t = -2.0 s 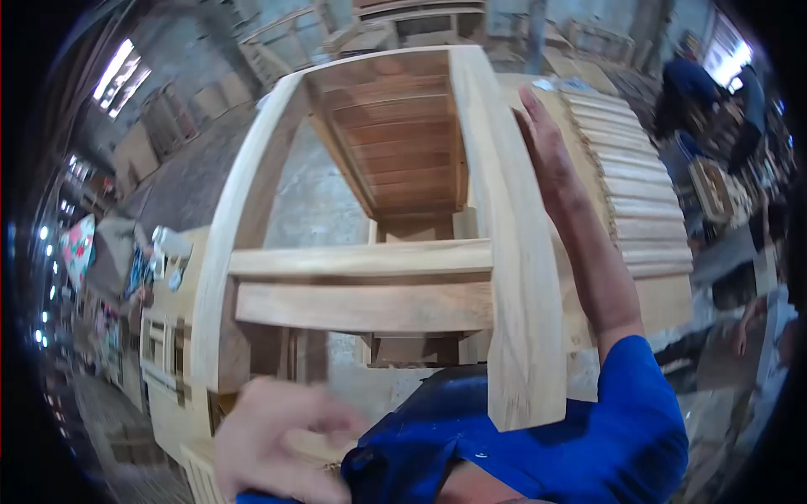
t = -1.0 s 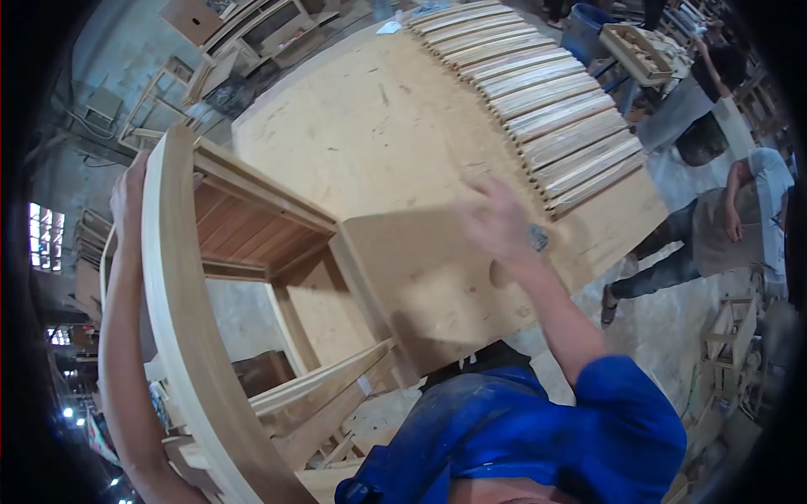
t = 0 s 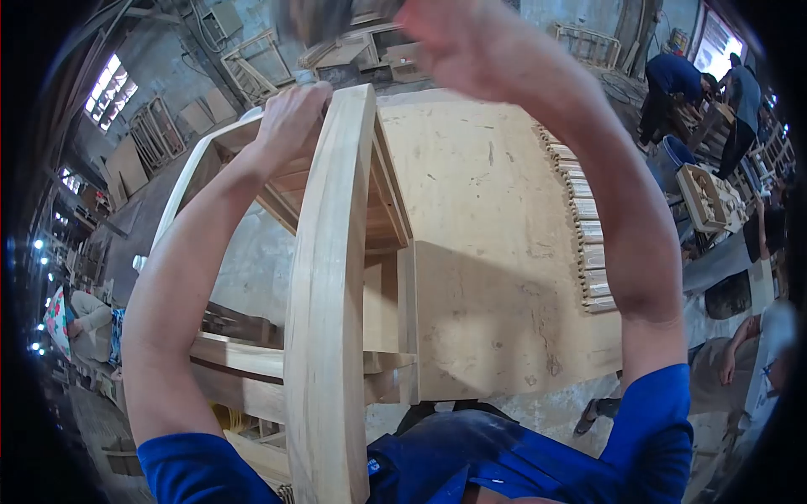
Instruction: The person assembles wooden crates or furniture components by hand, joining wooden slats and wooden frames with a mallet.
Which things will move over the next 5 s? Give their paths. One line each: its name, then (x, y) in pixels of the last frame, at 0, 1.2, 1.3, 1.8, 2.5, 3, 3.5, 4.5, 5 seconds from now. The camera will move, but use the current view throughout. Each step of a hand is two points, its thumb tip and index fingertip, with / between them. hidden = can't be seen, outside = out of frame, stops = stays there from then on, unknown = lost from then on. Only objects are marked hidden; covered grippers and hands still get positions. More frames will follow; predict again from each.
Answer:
assembled wooden cabinet frame: (309, 277) (385, 254) (384, 258) (344, 273) (343, 268) (297, 212) (305, 226) (410, 196) (432, 187)
red-handled mallet: (340, 15) (239, 98) (154, 46) (117, 109) (294, 83) (80, 151) (159, 222) (517, 277) (575, 212)
left hand: (334, 116)/(325, 97) (275, 127)/(271, 126) (272, 134)/(269, 133) (253, 147)/(251, 147) (251, 346)/(243, 338) (280, 234)/(253, 207) (296, 211)/(266, 183) (417, 156)/(396, 100) (411, 161)/(418, 100)
right hand: (437, 58)/(420, 38) (332, 74)/(336, 54) (222, 43)/(230, 18) (180, 106)/(189, 94) (404, 90)/(406, 81) (138, 35)/outside (233, 233)/(241, 201) (477, 282)/(488, 281) (526, 222)/(518, 227)

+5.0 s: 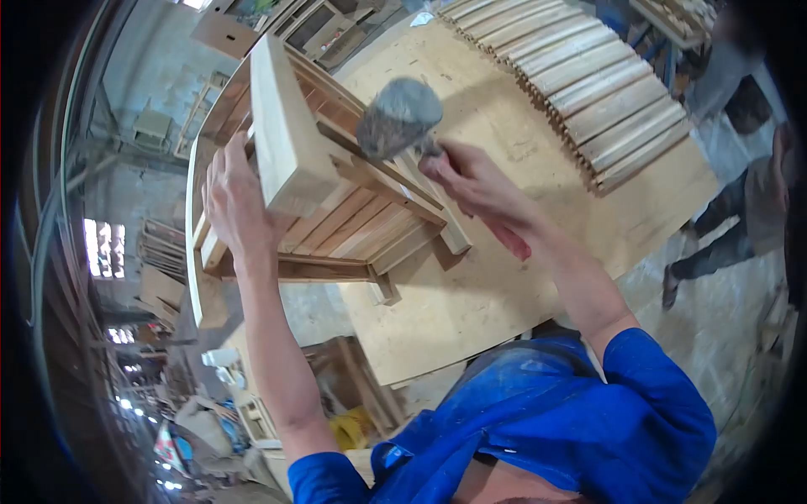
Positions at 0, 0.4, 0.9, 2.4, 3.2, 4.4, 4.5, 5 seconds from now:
assembled wooden cabinet frame: (315, 189) (304, 189) (311, 187) (360, 93) (334, 60) (380, 112) stops
red-handled mallet: (414, 136) (426, 80) outside (191, 95) (551, 282) (554, 220) stops
wooden side frame with mortises: (258, 422) (258, 422) (258, 422) (258, 422) (258, 422) (258, 422) (258, 422) (280, 413)
wooden side frame with mortises: hidden hidden hidden hidden hidden (263, 430) (268, 425) (288, 426)
left hand: (285, 181)/(245, 138) (261, 199)/(213, 164) (271, 204)/(231, 196) (283, 208)/(276, 209) (324, 132)/(302, 134) (278, 450)/(282, 458) (279, 449)/(283, 458) (289, 438)/(294, 441)
right hand: (422, 160)/(427, 165) outside outside (182, 112)/(185, 103) (540, 326)/(551, 319) (343, 324)/(339, 307) (303, 358)/(295, 341) (270, 390)/(264, 384)

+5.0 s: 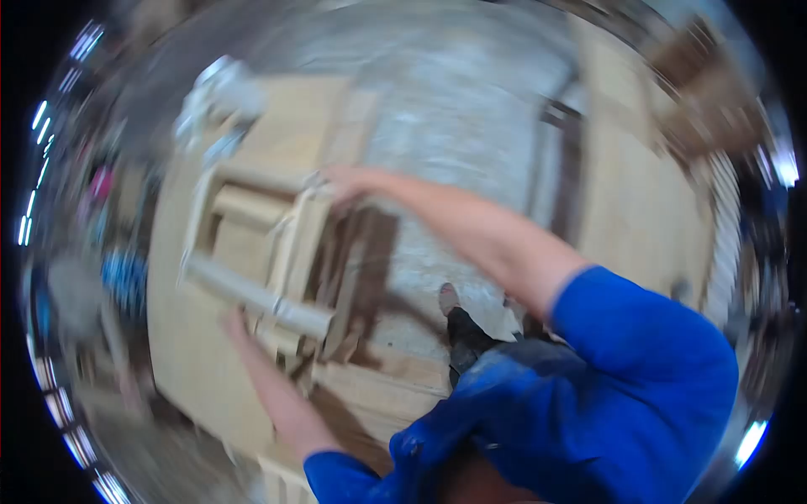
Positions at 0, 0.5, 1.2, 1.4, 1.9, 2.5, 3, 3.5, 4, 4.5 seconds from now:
wooden side frame with mortises: (262, 252) (396, 268) (645, 285) (652, 289) (663, 291) (668, 295) stops
wooden side frame with mortises: (252, 277) (275, 278) (572, 270) (608, 276) stops
slatted wooden panel: (329, 502) (329, 502) (329, 502) (329, 502) (329, 502) outside (355, 489) outside (730, 308) (721, 219)
left hand: (242, 300)/(240, 304) (288, 301)/(277, 295) (549, 312)/(532, 275) (591, 298)/(584, 273) (604, 289)/(589, 251) outside outside outside unknown
right hand: (328, 217)/(313, 195) (490, 302)/(480, 254) (656, 349)/(668, 336) (666, 350)/(676, 342) (673, 357)/(679, 348) (627, 352)/(627, 329) (571, 427)/(567, 409) (653, 415)/(648, 396) (750, 333)/(744, 325) (760, 232)/(744, 231)

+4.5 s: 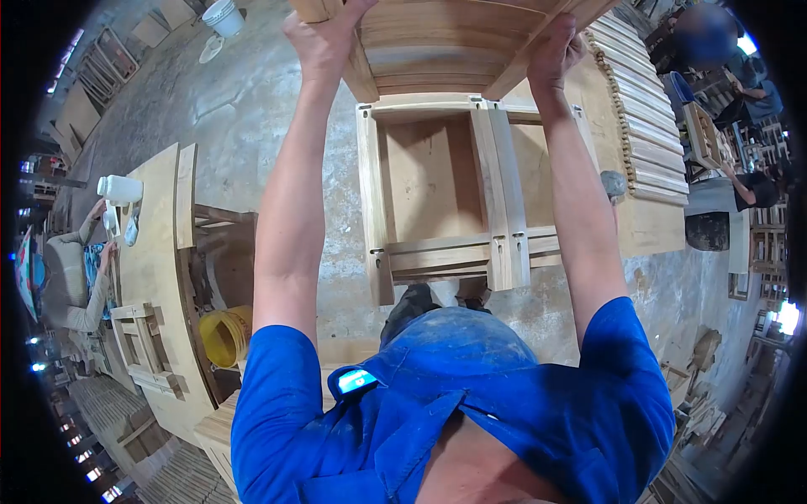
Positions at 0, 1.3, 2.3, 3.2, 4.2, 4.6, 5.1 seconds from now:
red-handled mallet: (612, 186) (616, 194) hidden (563, 196) stops
slatted wooden panel: (441, 44) (421, 7) (417, 47) (461, 46) stops
narrow wooden rail: hidden hidden hidden (672, 205) (644, 250) (648, 244) (318, 73)
narrow wooden rail: hidden hidden hidden (671, 210) (642, 254) (651, 267) (642, 257)
left hand: outside outside outside/(354, 1) (412, 221)/(383, 200) (645, 263)/(637, 272) (642, 271)/(637, 266) (388, 117)/(367, 106)
right hand: (566, 12)/(547, 36) (619, 206)/(619, 211) outside (639, 196)/(642, 208) (632, 296)/(634, 290) (656, 316)/(659, 311) (651, 302)/(642, 291)

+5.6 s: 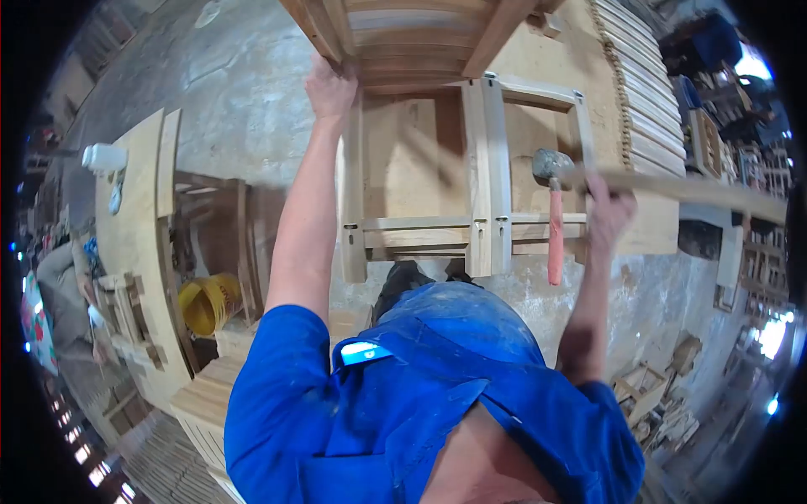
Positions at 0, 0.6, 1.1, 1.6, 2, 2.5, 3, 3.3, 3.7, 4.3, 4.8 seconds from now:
red-handled mallet: (555, 185) (555, 185) (555, 185) (555, 185) (557, 182) hidden (693, 158) (557, 148) (533, 162) (537, 178) (537, 178)
slatted wooden panel: (410, 38) (410, 38) outside outside outside outside outside (398, 6) (416, 4) stops
narrow wooden rail: (330, 28) (333, 37) outside stops
narrow wooden rail: (675, 189) (573, 37) (549, 36) (517, 6) (522, 2) (524, 2) hidden hidden hidden hidden hidden
left hand: (348, 61)/(331, 51) (349, 68)/(336, 59) outside outside outside outside outside (550, 29)/outside (361, 422)/(315, 438) outside outside
right hand: (591, 169)/(592, 174) (468, 69)/(478, 74) (474, 76)/(482, 75) (472, 73)/(483, 75) (550, 196)/(575, 195) unknown

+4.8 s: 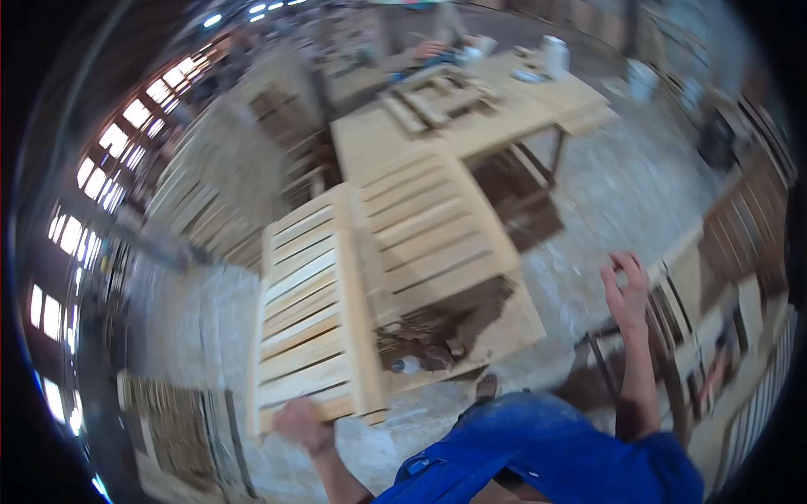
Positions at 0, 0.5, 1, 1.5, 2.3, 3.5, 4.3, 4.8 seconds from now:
red-handled mallet: (720, 357) (720, 357) hidden hidden (701, 387) hidden (726, 391) (716, 387)
slatted wooden panel: (309, 315) (638, 258) (760, 287) (741, 274) (737, 267) (744, 281) (729, 270) (746, 301)
left hand: (322, 404)/(307, 405) (746, 284)/(784, 258) (765, 229)/(749, 180) (736, 230)/(729, 223) (729, 228)/(724, 218) (725, 238)/(720, 225) (718, 229)/(714, 230) (713, 295)/(707, 272)
right hand: (607, 269)/(613, 259) (726, 342)/(747, 291) (779, 324)/(770, 325) (762, 320)/(753, 322) (720, 358)/(721, 361) unknown

